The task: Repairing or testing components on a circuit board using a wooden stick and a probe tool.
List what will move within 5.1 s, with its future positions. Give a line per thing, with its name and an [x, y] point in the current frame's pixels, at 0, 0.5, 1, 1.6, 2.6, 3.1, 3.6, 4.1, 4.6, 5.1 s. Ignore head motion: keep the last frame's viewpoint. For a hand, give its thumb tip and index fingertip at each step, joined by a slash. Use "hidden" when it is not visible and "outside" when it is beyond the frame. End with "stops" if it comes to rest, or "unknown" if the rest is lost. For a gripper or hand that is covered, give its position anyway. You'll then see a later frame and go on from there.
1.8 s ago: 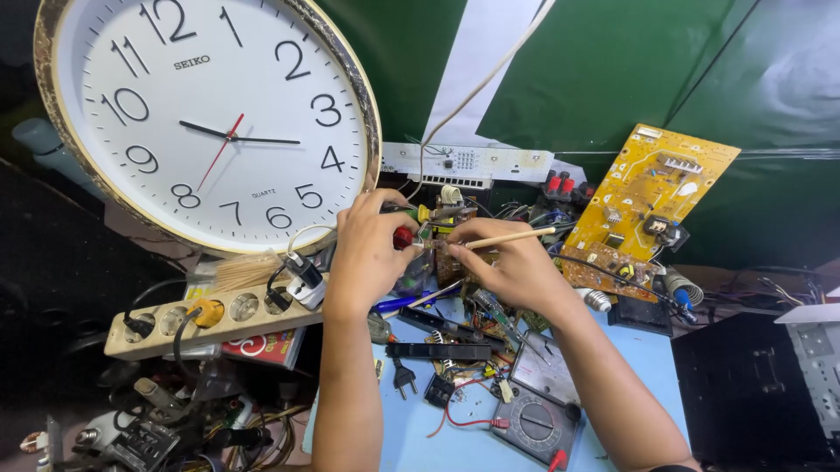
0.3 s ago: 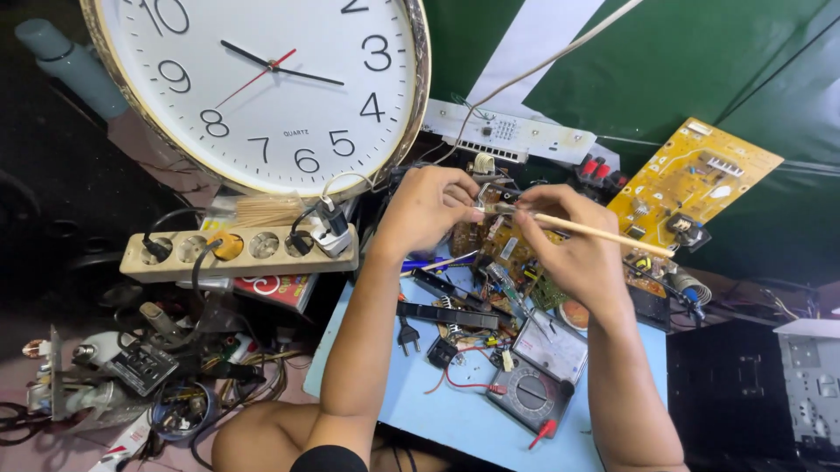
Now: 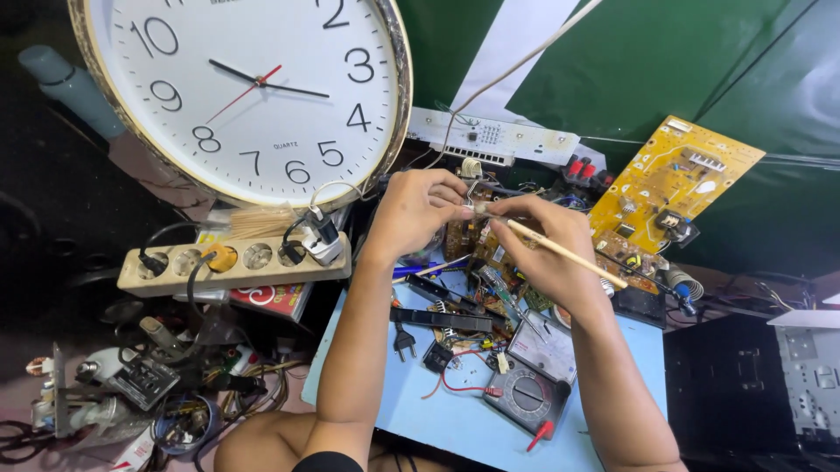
wooden-handled brush: [559, 250] [568, 235] [582, 239] [564, 248] [576, 237] [588, 217] [583, 209] [581, 206] [558, 207] [556, 205]
small narrow circuit board: [478, 206] [482, 204] [493, 195] [494, 196] [489, 177] [500, 181] [501, 187] [497, 186] [496, 191] [494, 198]
left hand: [465, 214]/[467, 193] [469, 211]/[475, 190] [475, 211]/[483, 192] [481, 206]/[497, 201] [470, 167]/[466, 159] [475, 171]/[471, 163] [484, 173]/[479, 162] [476, 172]/[470, 162] [473, 179]/[470, 167] [473, 188]/[468, 173]
right hand: [491, 222]/[493, 208] [497, 209]/[497, 200] [512, 199]/[514, 185] [505, 201]/[501, 191] [510, 191]/[510, 189] [524, 183]/[520, 185] [524, 188]/[518, 193] [523, 187]/[515, 194] [522, 192]/[516, 196] [524, 200]/[521, 203]

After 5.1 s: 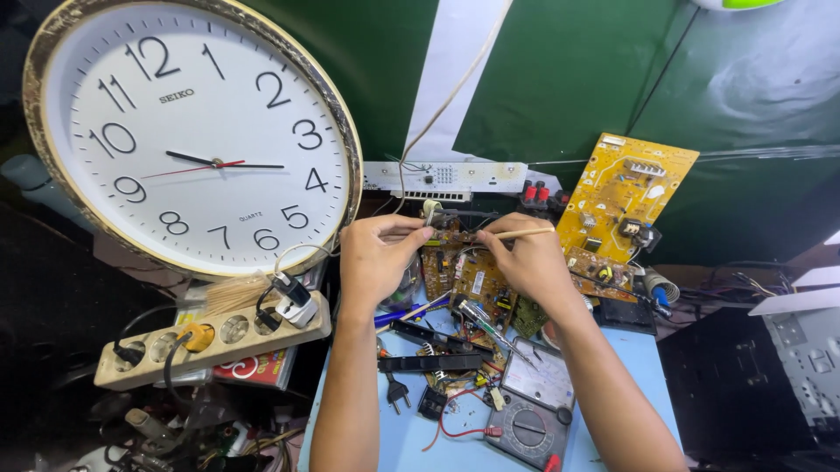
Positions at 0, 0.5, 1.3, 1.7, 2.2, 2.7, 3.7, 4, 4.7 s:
wooden-handled brush: [516, 233] [524, 229] [519, 228] [542, 226] [533, 232] [531, 230] [519, 231] stops
left hand: [429, 231]/[423, 217] [439, 234]/[436, 222] [422, 219]/[412, 208] [419, 216]/[408, 200] [414, 222]/[403, 203] [414, 222]/[405, 200] [417, 225]/[409, 207] stops
right hand: [485, 233]/[482, 236] [480, 231]/[477, 233] [491, 230]/[486, 233] [479, 235]/[473, 239] [479, 228]/[473, 228] [477, 232]/[472, 233] [477, 234]/[472, 236] [475, 227]/[473, 234] [459, 230]/[463, 240]

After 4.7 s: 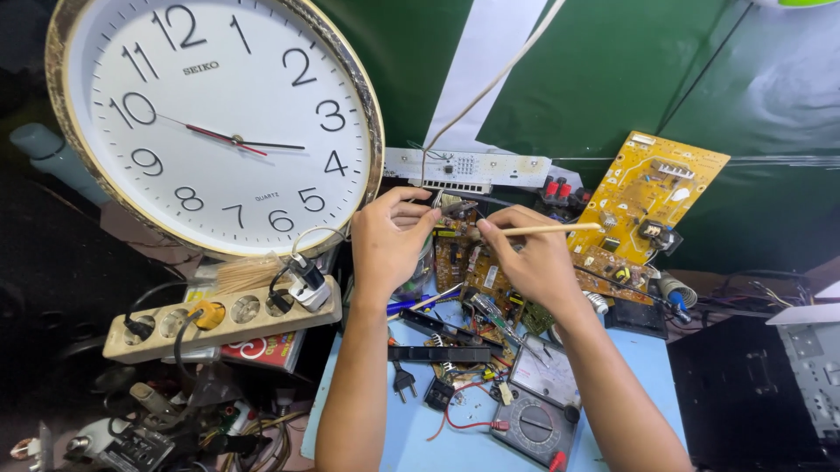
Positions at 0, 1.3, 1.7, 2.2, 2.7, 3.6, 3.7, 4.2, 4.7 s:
wooden-handled brush: [541, 229] [529, 238] [527, 228] [535, 228] [566, 263] [576, 264] [573, 261] [578, 258] [588, 270]
small narrow circuit board: [459, 227] [456, 226] [457, 225] [461, 225] [462, 214] [475, 216] [473, 216] [478, 221] [480, 212]
left hand: [438, 214]/[430, 197] [432, 214]/[429, 197] [429, 213]/[428, 197] [432, 211]/[425, 194] [440, 205]/[431, 190] [469, 227]/[468, 191] [466, 226]/[465, 188] [470, 238]/[474, 197] [474, 225]/[463, 175]
right hand: [481, 222]/[483, 233] [477, 228]/[478, 238] [488, 223]/[487, 230] [493, 225]/[493, 231] [487, 224]/[486, 218] [491, 225]/[494, 214] [488, 226]/[491, 216] [494, 227]/[493, 217] [503, 227]/[506, 215]

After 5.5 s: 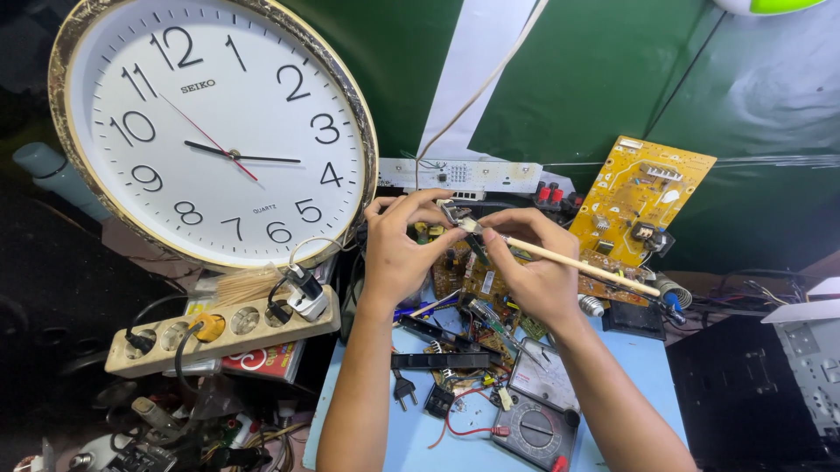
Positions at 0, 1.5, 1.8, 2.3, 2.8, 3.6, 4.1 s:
wooden-handled brush: [572, 264] [562, 244] [545, 234] [537, 245] [538, 284] [530, 295] [542, 294]
left hand: [464, 230]/[452, 198] [450, 222]/[442, 214] [435, 206]/[427, 199] [433, 201]/[418, 194] [433, 199]/[418, 193] [439, 202]/[425, 197] [440, 201]/[423, 193]
right hand: [484, 231]/[488, 221] [481, 233]/[480, 232] [477, 235]/[479, 238] [482, 227]/[473, 222] [476, 231]/[481, 223] [466, 237]/[463, 239] [466, 240]/[466, 246]

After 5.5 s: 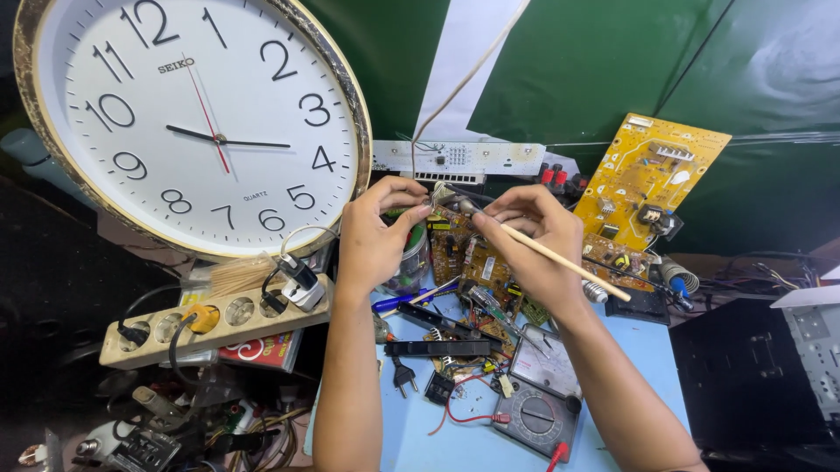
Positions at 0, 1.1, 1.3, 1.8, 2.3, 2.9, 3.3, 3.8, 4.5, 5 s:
wooden-handled brush: [558, 258] [528, 278] [524, 290] [521, 279] [523, 257] [557, 249] [541, 227] [548, 225] [568, 214] [557, 215]
small narrow circuit board: [458, 205] [447, 216] [443, 214] [449, 214] [456, 216] [453, 208] [453, 208] [452, 207] [449, 204] [457, 205]
left hand: [428, 209]/[428, 193] [426, 205]/[410, 192] [429, 208]/[413, 193] [428, 203]/[411, 191] [426, 204]/[411, 189] [429, 200]/[407, 187] [417, 198]/[393, 181] [415, 193]/[389, 180] [402, 188]/[372, 174] [404, 189]/[370, 172]
right hand: [475, 219]/[497, 204] [465, 238]/[460, 232] [459, 241]/[451, 233] [477, 245]/[460, 236] [482, 240]/[474, 234] [469, 221]/[474, 213] [493, 217]/[492, 211] [485, 224]/[487, 218] [491, 215]/[493, 208] [515, 214]/[508, 209]

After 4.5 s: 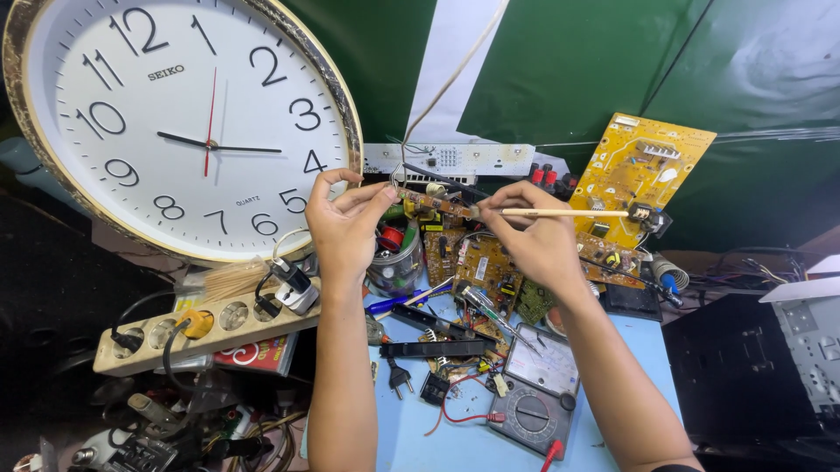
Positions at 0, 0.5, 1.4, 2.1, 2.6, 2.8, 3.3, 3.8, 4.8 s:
wooden-handled brush: [556, 212] [546, 213] [564, 246] [554, 259] [541, 266] [539, 264] [541, 238] [563, 244] [552, 238]
left hand: [393, 190]/[362, 177] [394, 190]/[360, 175] [436, 206]/[415, 190] [446, 229]/[436, 188] [447, 231]/[434, 188] [446, 226]/[431, 186] [442, 221]/[430, 185] [439, 217]/[432, 184] [442, 224]/[426, 175]
right hand: [481, 215]/[483, 208] [505, 213]/[498, 208] [473, 219]/[482, 204] [473, 219]/[476, 214] [466, 229]/[462, 223] [463, 223]/[467, 220] [466, 225]/[472, 210] [476, 212]/[487, 204] [471, 229]/[479, 204]

